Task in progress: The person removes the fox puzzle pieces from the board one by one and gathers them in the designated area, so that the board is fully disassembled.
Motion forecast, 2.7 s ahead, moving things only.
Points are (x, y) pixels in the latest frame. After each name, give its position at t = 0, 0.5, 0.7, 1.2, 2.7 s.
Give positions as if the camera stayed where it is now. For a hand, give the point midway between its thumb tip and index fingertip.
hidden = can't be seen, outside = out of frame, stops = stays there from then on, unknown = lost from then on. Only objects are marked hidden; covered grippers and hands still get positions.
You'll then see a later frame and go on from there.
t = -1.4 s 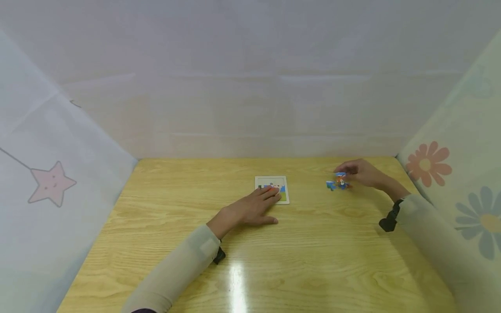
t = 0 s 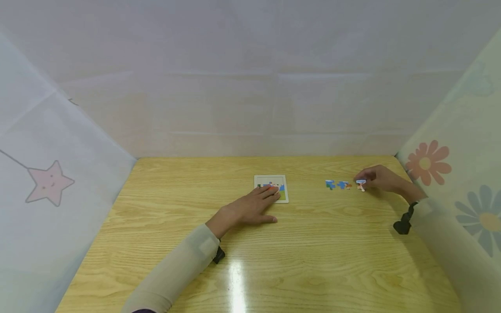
right hand: (348, 183) (347, 183) (347, 183) (348, 181) (281, 173)

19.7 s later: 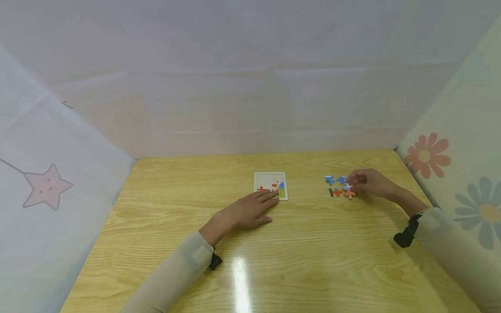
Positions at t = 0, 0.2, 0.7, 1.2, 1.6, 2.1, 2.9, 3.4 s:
right hand: (339, 185) (339, 186) (340, 187) (340, 188) (336, 185) (314, 180) (285, 179) (273, 180)

